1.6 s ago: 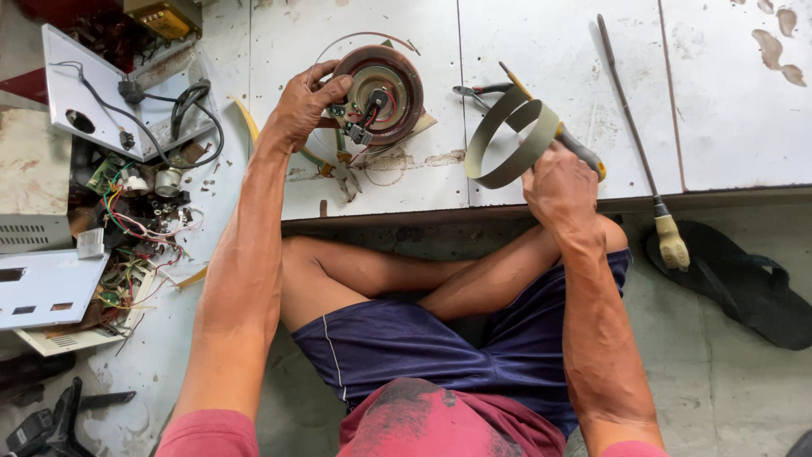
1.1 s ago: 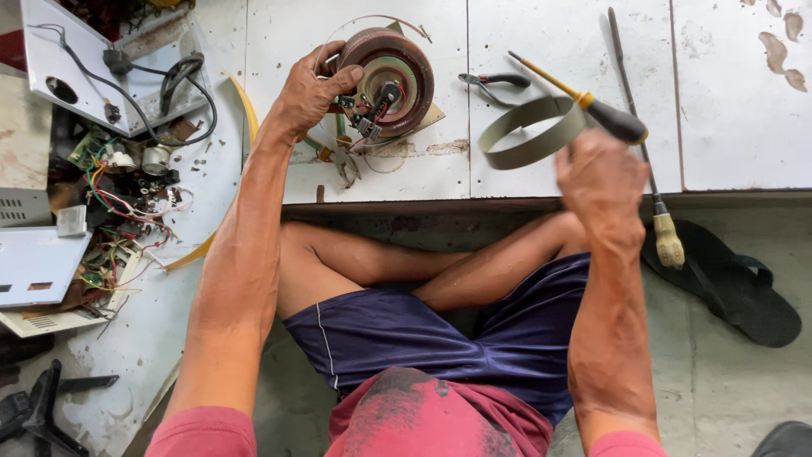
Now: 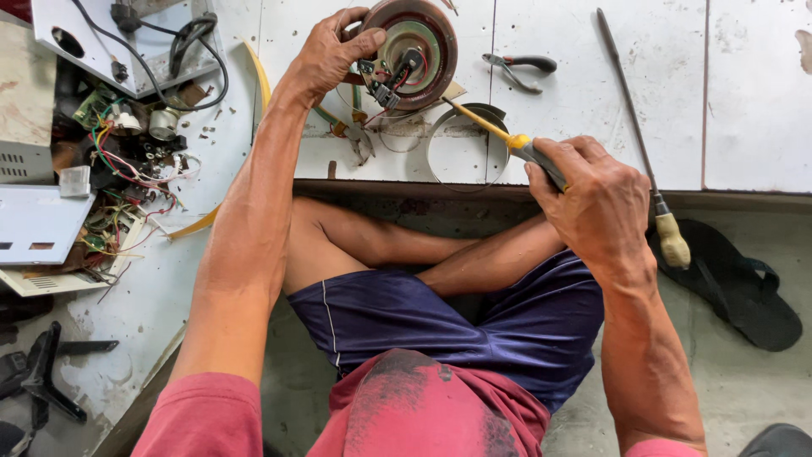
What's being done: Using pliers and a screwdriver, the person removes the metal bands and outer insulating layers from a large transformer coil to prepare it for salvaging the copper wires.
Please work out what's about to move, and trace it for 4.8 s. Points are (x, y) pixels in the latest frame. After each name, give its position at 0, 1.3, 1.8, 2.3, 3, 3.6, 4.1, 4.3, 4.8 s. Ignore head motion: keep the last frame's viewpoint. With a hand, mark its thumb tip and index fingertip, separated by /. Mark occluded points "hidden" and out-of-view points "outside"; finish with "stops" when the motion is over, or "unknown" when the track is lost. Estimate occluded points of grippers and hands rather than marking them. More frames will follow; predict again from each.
copper-wound transformer coil: (406, 53) (416, 72) (409, 65) (399, 71) (393, 89) (397, 102) (399, 104) (395, 101) (408, 97)
grey-green metal band: (467, 145) (467, 145) (467, 145) (508, 204) (135, 129) stops
curved yellow strip: (264, 108) (264, 108) (264, 108) (264, 108) (264, 108) (264, 108) (190, 129) (76, 84) (85, 119)
yellow and black screwdriver: (518, 142) (564, 156) (570, 112) (579, 102) stops
small black component with red wire: (395, 79) (413, 108) (403, 100) (393, 109) hidden hidden hidden hidden hidden
left hand: (383, 34)/(382, 18) (403, 77)/(372, 24) (395, 53)/(371, 14) (391, 70)/(388, 25) (414, 118)/(390, 71) (317, 143)/(301, 87) (211, 124)/(218, 119) (85, 38)/(98, 47) (313, 34)/(318, 15)
right hand: (534, 162)/(538, 142) (563, 184)/(580, 160) (566, 141)/(591, 108) (524, 146)/(513, 133) (312, 52)/outside (374, 139)/(415, 35) (392, 139)/(407, 39) (390, 137)/(406, 41) (416, 134)/(405, 37)

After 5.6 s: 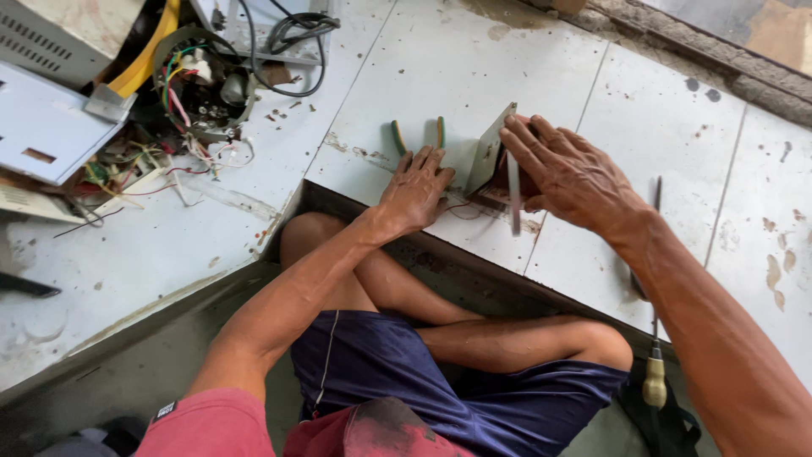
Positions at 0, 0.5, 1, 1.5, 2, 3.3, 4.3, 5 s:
copper-wound transformer coil: (505, 165) (517, 159) (530, 153) (534, 176) (535, 179) (517, 176) (507, 168) (507, 168)
yellow and black screwdriver: (637, 279) (637, 279) (637, 279) (637, 279) (636, 249) (648, 303) (564, 271) (567, 268)
green and yellow pliers: (420, 150) (403, 130) (397, 135) stops
small black component with red wire: hidden hidden hidden (555, 208) (549, 220) (491, 197) (473, 191) (471, 187)
left hand: (445, 205)/(450, 173) (403, 158)/(422, 145) (568, 160)/(512, 104) (546, 196)/(549, 120) (546, 210)/(554, 127) (526, 139)/(519, 70) (456, 162)/(443, 148) (471, 183)/(459, 154)
right hand: (532, 214)/(501, 129) (540, 154)/(553, 128) (549, 192)/(559, 168) (523, 226)/(552, 196) (651, 276)/(675, 263) (658, 335)/(661, 311) (584, 290)/(585, 274) (582, 281)/(578, 258)

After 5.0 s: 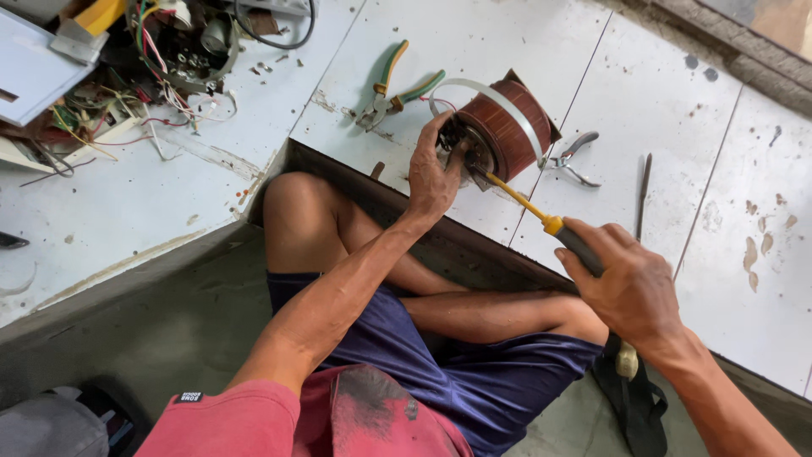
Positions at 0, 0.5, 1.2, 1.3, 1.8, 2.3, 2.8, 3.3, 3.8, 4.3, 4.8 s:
yellow and black screwdriver: (553, 225) (563, 215) (576, 251) (572, 263) (564, 279) (616, 244) (613, 195) stops
small black-handled cutters: (568, 159) (568, 159) (568, 159) (568, 159) (568, 159) (568, 159) (568, 159) (562, 156) (579, 161) (571, 205) (445, 208)
small black component with red wire: (462, 147) (462, 150) (460, 156) (461, 156) (450, 173) (406, 186) (398, 193) (399, 182) (406, 193) (400, 193) (387, 175)
left hand: (462, 144)/(451, 112) (496, 172)/(494, 177) (471, 158)/(469, 143) (476, 158)/(475, 150) (462, 170)/(462, 161) (408, 168)/(418, 158) (412, 176)/(418, 177) (410, 176)/(416, 179) (419, 185)/(426, 186) (416, 180)/(424, 182) (397, 168)/(409, 172)
right hand: (568, 244)/(565, 222) (570, 225)/(578, 218) (580, 279)/(591, 258) (576, 288)/(585, 273) (562, 298)/(575, 288) (608, 273)/(624, 256) (597, 217)/(622, 195) (563, 164)/(561, 152) (590, 157)/(588, 147) (596, 193)/(587, 174) (444, 195)/(439, 184)

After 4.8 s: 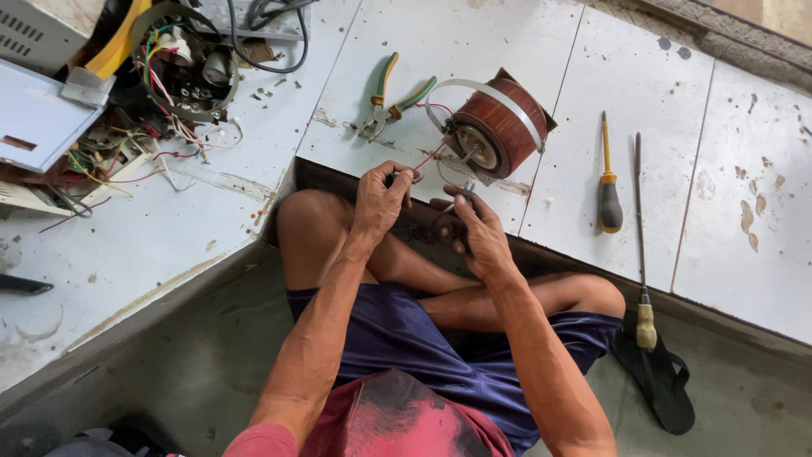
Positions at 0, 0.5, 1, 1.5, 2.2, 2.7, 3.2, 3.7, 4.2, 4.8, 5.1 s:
small black-handled cutters: (457, 208) (449, 159) (452, 155) (453, 154) (460, 162) (482, 216) (464, 252) (471, 247) (470, 243) (509, 245) (504, 264)
small black component with red wire: (397, 184) (390, 180) (402, 193) (411, 204) (402, 212) (423, 211) (463, 219) (468, 220) (476, 222) (469, 233) (466, 254)
left hand: (407, 175)/(418, 178) (401, 172)/(414, 171) (414, 186)/(424, 192) (418, 188)/(429, 192) (409, 188)/(415, 190) (430, 203)/(438, 176) (467, 207)/(462, 201) (472, 214)/(466, 211) (471, 211)/(472, 214) (448, 209)/(452, 214) (457, 223)/(464, 226)
right hand: (455, 196)/(448, 186) (436, 157)/(440, 149) (437, 152)/(438, 137) (443, 148)/(437, 139) (437, 145)/(434, 161) (471, 226)/(472, 203) (447, 262)/(439, 249) (452, 255)/(443, 245) (459, 244)/(451, 247) (486, 245)/(494, 225) (470, 265)/(478, 247)

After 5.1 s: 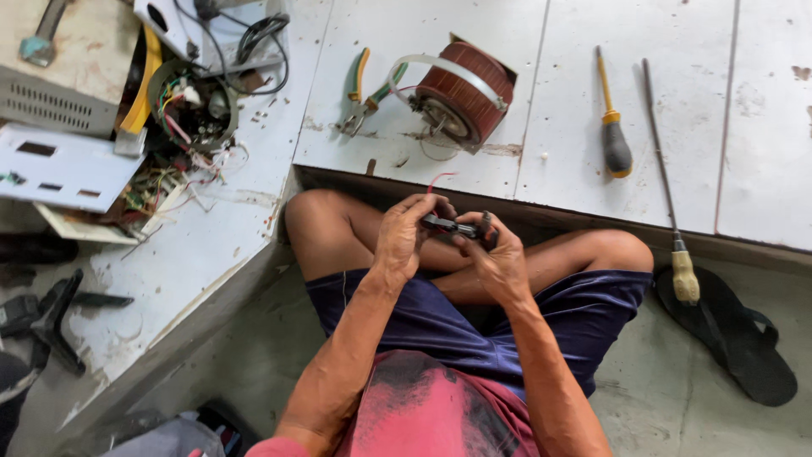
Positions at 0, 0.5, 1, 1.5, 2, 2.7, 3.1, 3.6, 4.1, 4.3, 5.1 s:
small black-handled cutters: (487, 230) (475, 221) (432, 219) (491, 255) (505, 260) (505, 258) (633, 178) (633, 131) (632, 135) (632, 137) (630, 146)
small black component with red wire: (449, 226) (431, 237) (252, 169) hidden hidden hidden hidden hidden hidden hidden hidden
left hand: (436, 197)/(445, 199) (410, 239)/(427, 229) (249, 172)/(254, 162) (294, 106)/(280, 82) (398, 72)/(400, 62) (493, 130)/(424, 67) (477, 119)/(444, 90) (487, 70)/(478, 67) (483, 58)/(449, 69) (474, 53)/(442, 68) (478, 59)/(429, 69)
right hand: (453, 236)/(459, 217) (439, 240)/(438, 215) (403, 231)/(403, 204) (473, 257)/(472, 236) (492, 261)/(484, 240) (497, 260)/(487, 240) (639, 187)/(645, 157) (632, 139)/(638, 125) (604, 135)/(618, 126) (585, 148)/(602, 127) (318, 158)/(323, 152)

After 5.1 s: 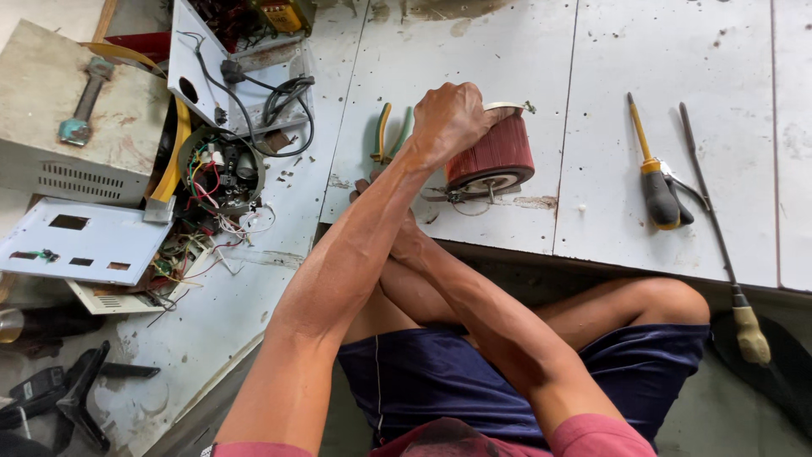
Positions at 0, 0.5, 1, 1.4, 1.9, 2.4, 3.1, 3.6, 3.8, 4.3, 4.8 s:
green and yellow pliers: (387, 157) (385, 162) (405, 252) (527, 322) (496, 263) (496, 226) (498, 220) (501, 223) (509, 226) (534, 252) (575, 187)
left hand: (519, 111)/(466, 121) (515, 107)/(472, 130) (540, 140)/(493, 76) (562, 340)/(567, 308) (513, 243)/(526, 246) (517, 208)/(504, 205) (474, 199)/(470, 212) (527, 111)/(472, 129) (527, 110)/(474, 130) (527, 107)/(475, 129) (519, 107)/(495, 132)
right hand: (356, 215)/(360, 207) (359, 192)/(364, 193) (432, 271)/(417, 260) (559, 314)/(564, 290) (494, 299)/(489, 304) (510, 274)/(500, 250) (520, 251)/(488, 234) (511, 266)/(489, 240) (493, 265)/(510, 220) (530, 284)/(529, 255) (545, 209)/(574, 179)

